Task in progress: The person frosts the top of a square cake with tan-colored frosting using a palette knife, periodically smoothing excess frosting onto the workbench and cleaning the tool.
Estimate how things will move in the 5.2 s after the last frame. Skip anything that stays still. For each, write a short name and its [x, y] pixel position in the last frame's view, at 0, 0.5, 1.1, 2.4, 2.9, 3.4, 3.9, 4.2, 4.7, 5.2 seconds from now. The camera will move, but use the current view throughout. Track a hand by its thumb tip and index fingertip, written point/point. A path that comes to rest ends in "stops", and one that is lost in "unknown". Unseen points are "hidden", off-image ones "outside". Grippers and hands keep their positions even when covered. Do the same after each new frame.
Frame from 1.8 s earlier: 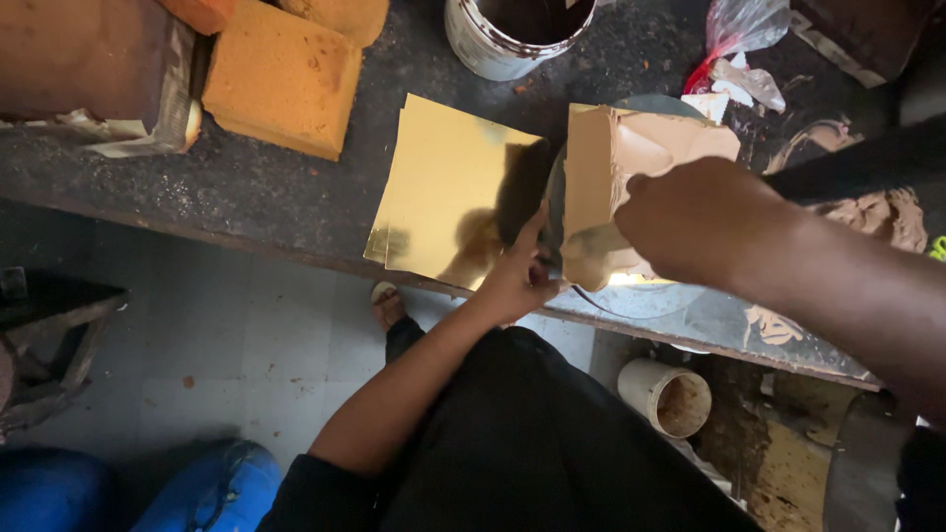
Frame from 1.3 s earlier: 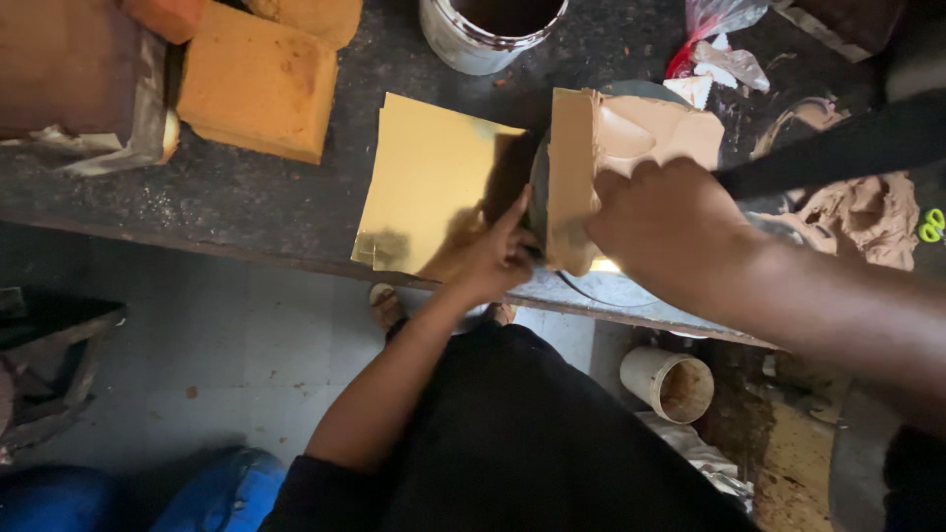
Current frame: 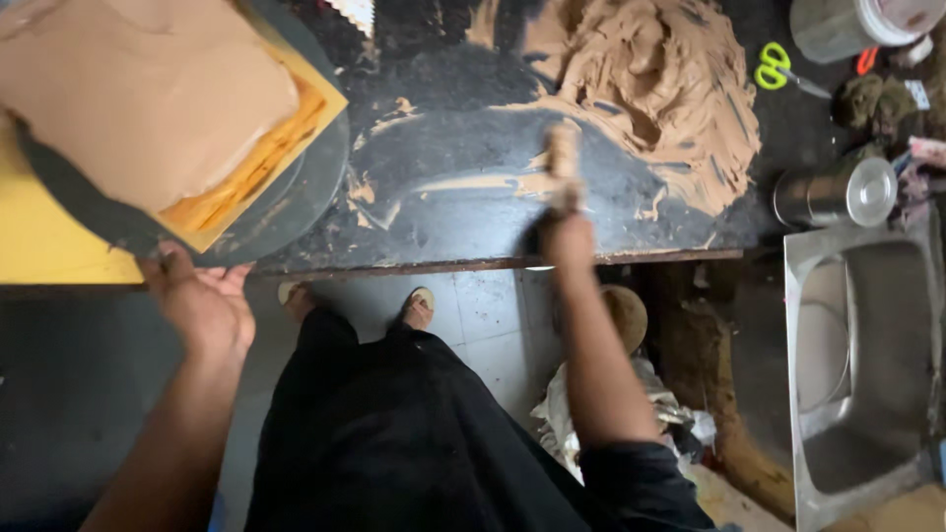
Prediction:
black-handled palette knife: [563, 199] [505, 246] [508, 237] [394, 232] [532, 261] [548, 187] [586, 205] [646, 232] [640, 287] [580, 280]
square frosted cake on gold board: [155, 103] [155, 103] [155, 103] [139, 47] [285, 71] [295, 90] [295, 90] [295, 90] [288, 124] [308, 106]
round grey cake turntable: [185, 126] [185, 126] [185, 126] [156, 84] [293, 111] [310, 124] [310, 124] [310, 124] [314, 147] [325, 136]
left hand: [167, 247]/[143, 246] [130, 204]/[120, 182] [123, 196]/[115, 170] [93, 178]/[89, 156] [225, 185]/[217, 173] [501, 290]/[507, 293] [535, 294]/[520, 269] [613, 331]/[593, 289] [358, 258]/[353, 261] [347, 244]/[243, 204]
right hand: [552, 221]/[565, 220] [492, 276]/[490, 263] [493, 250]/[507, 251] [412, 253]/[403, 230] [528, 270]/[537, 260] [540, 221]/[534, 215] [642, 276]/[640, 250] [639, 235]/[638, 215] [637, 296]/[639, 302] [589, 278]/[574, 277]

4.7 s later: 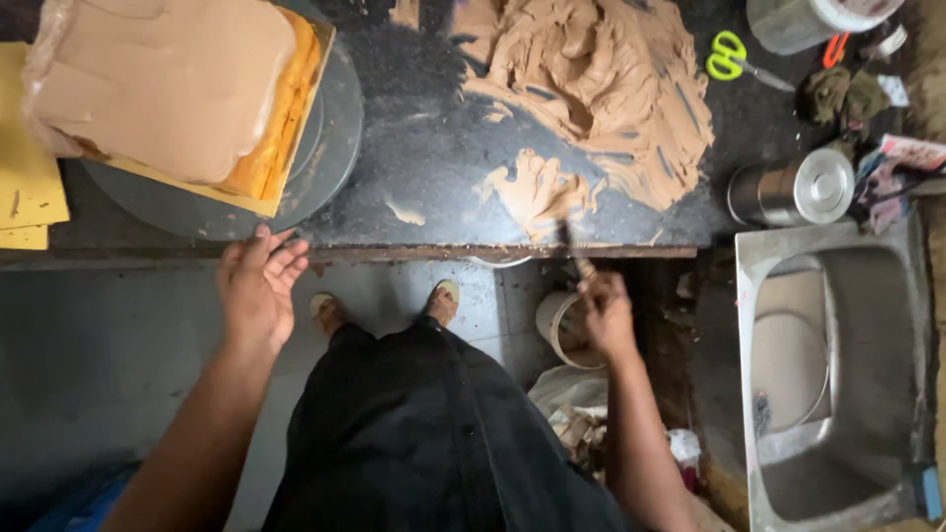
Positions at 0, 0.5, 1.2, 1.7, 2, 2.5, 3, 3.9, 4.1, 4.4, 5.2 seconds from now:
black-handled palette knife: [587, 276] [512, 265] [234, 85] outside outside outside outside outside outside outside outside
square frosted cake on gold board: [170, 86] [173, 62] [121, 27] stops
round grey cake turntable: [214, 115] [216, 101] [287, 104] [333, 117] stops
left hand: [258, 231]/[260, 236] [239, 215]/[111, 166] [200, 173]/[124, 119] [212, 186]/[95, 83] [216, 184]/[96, 79] [214, 184]/[107, 79] [210, 180]/[96, 76] [211, 206]/[131, 91] [208, 206]/[122, 88] [202, 198]/[112, 83] [208, 191]/[112, 76]
right hand: [583, 286]/[586, 292] [520, 262]/[507, 262] [229, 90]/[218, 76] outside outside outside outside [90, 90]/[104, 76] [95, 83]/[82, 64] [95, 67]/[108, 52] outside

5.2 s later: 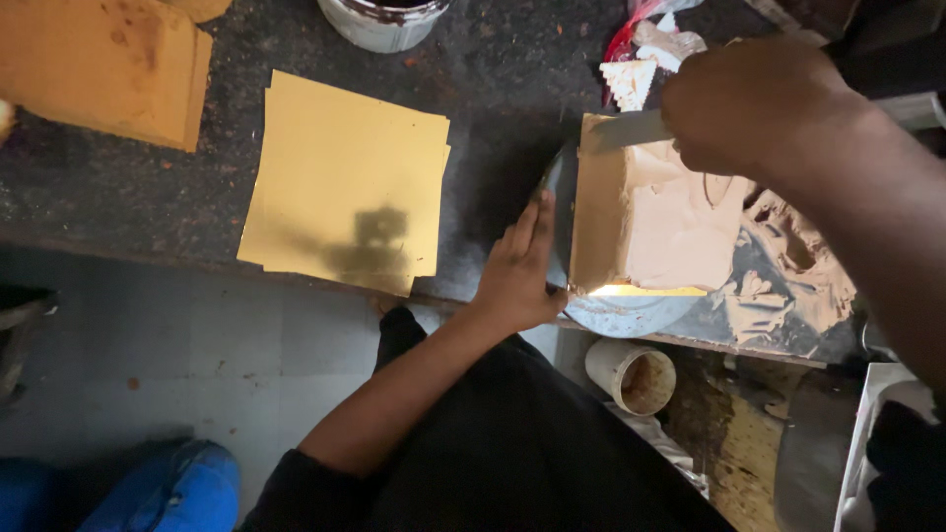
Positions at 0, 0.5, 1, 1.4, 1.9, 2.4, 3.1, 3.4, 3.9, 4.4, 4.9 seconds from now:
black-handled palette knife: [769, 100] [776, 241] [866, 168] [734, 380] [730, 345] [788, 300] [757, 360] [666, 343] [742, 348] [688, 358] [725, 366]
square frosted cake on gold board: [661, 211] [661, 211] [675, 242] [674, 236] [643, 240] [608, 218] [655, 224] [672, 236] stops
round grey cake turntable: [643, 236] [643, 236] [637, 257] [616, 233] [616, 238] [596, 222] [628, 223] [638, 239] stops
left hand: [566, 295]/[541, 196] [562, 297]/[543, 199] [560, 289]/[544, 186] [606, 345]/[609, 310] [604, 336]/[599, 298] [510, 298]/[499, 282] [515, 270]/[499, 253] [516, 264]/[491, 240] [540, 289]/[503, 253] [553, 316]/[512, 290] [618, 364]/[602, 329]
right hand: [712, 133]/[696, 127] [683, 269]/[665, 271] [847, 148]/[861, 125] [709, 369]/[729, 358] [725, 348]/[723, 353] [813, 290]/[808, 274] [748, 376]/[768, 355] [676, 356]/[675, 334] [743, 342]/[735, 339] [703, 365]/[688, 339] [711, 373]/[737, 352]

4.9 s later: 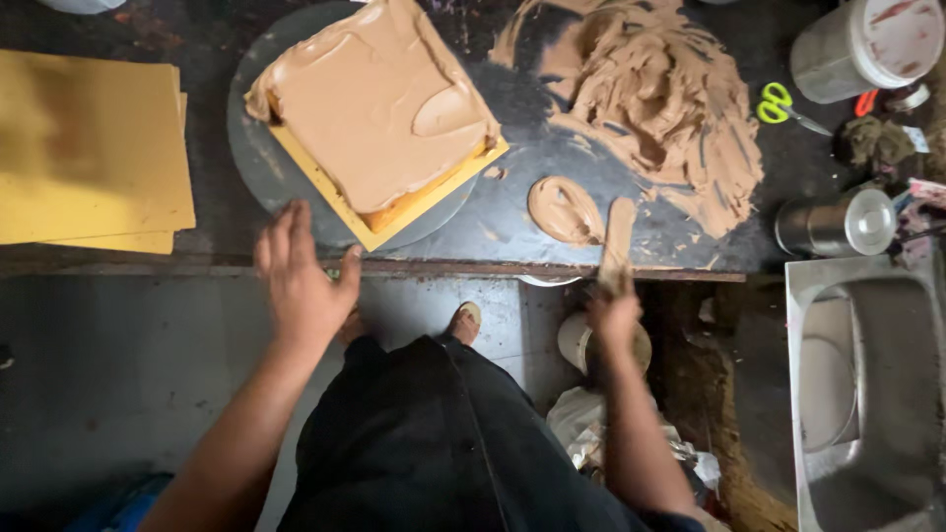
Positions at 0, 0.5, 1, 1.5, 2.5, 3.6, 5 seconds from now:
black-handled palette knife: [610, 281] [587, 250] [536, 308] [760, 301] [634, 286] [415, 162] [381, 36]
square frosted cake on gold board: [377, 111] [377, 111] [377, 111] [377, 111] [377, 111] [355, 80] [189, 29]
round grey cake turntable: [358, 130] [358, 130] [358, 130] [358, 130] [358, 130] [368, 102] [344, 97]
left hand: [354, 245]/[298, 198] [337, 238]/[299, 190] [436, 303]/[441, 270] [617, 356]/[606, 314] [319, 236]/[259, 223] [383, 214]/[291, 118] [369, 220]/[292, 116]
right hand: [595, 291]/[623, 263] [591, 273]/[589, 257] [543, 298]/[534, 311] [776, 277]/[774, 283] [640, 301]/[639, 299] [409, 180]/[414, 167] [347, 98]/[346, 84]

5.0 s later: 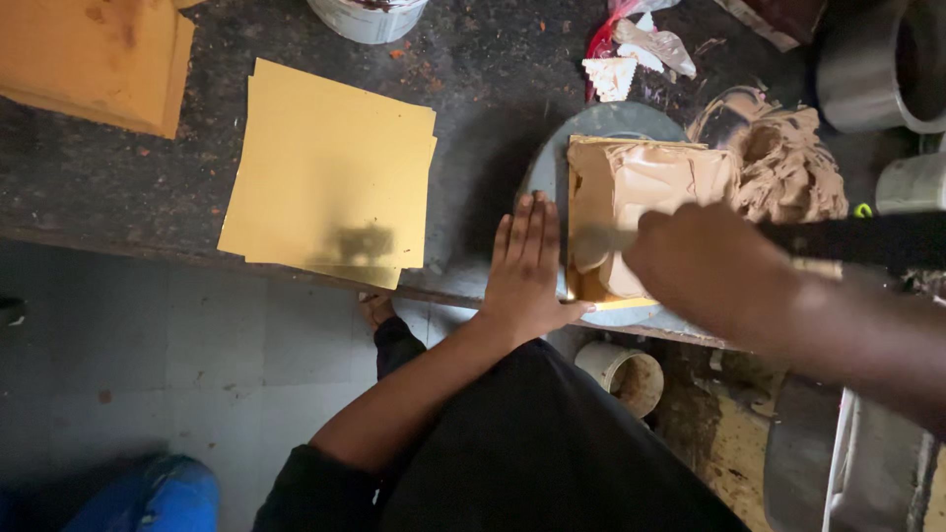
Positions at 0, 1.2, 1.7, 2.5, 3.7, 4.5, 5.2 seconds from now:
black-handled palette knife: [769, 241] [770, 91] [772, 229] [762, 244] [756, 238] [759, 230] [773, 152]
square frosted cake on gold board: [643, 199] [643, 199] [643, 199] [643, 199] [648, 182] [649, 197] [648, 258]
left hand: [587, 309]/[545, 206] [586, 307]/[550, 200] [576, 307]/[550, 200] [561, 305]/[545, 193] [547, 260]/[543, 250] [528, 241]/[536, 233] [521, 249]/[530, 242]
right hand: [697, 262]/[686, 243] [678, 154]/[673, 146] [679, 247]/[662, 236] [688, 282]/[657, 253] [672, 264]/[667, 262] [688, 277]/[683, 270] [653, 184]/[658, 174]

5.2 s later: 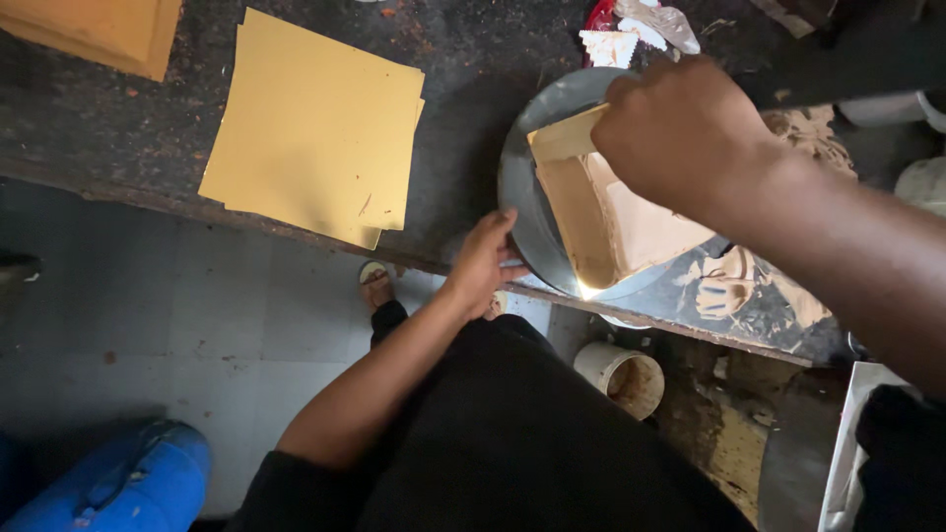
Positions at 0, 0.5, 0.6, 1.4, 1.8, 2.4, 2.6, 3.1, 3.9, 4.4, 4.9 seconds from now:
black-handled palette knife: [761, 96] [743, 123] [745, 163] [828, 159] [759, 344] [723, 313] [688, 329] [669, 287] [747, 152] [713, 102] [729, 147]
square frosted cake on gold board: [633, 210] [605, 193] [618, 180] [672, 217] [692, 213] [662, 206] [670, 210] [656, 208] [609, 187] [600, 191] [590, 198]
round grey cake turntable: [609, 185] [604, 185] [606, 185] [634, 212] [645, 197] [645, 191] [652, 194] [635, 191] [603, 165] [592, 173] [588, 175]
left hand: [510, 213]/[522, 212] [513, 210]/[524, 208] [511, 207]/[523, 206] [499, 224]/[527, 226] [531, 285]/[524, 267] [525, 308]/[477, 240] [523, 306]/[479, 230] [542, 278]/[489, 195] [539, 270]/[501, 193] [550, 263]/[551, 235] [547, 262]/[548, 225]
right hand: [640, 132]/[645, 123] [659, 183]/[652, 185] [660, 217]/[654, 220] [749, 143]/[730, 124] [758, 332]/[767, 342] [722, 320]/[716, 325] [702, 324]/[686, 323] [678, 313]/[670, 306] [682, 148]/[671, 141] [670, 146]/[654, 130] [675, 188]/[665, 154]

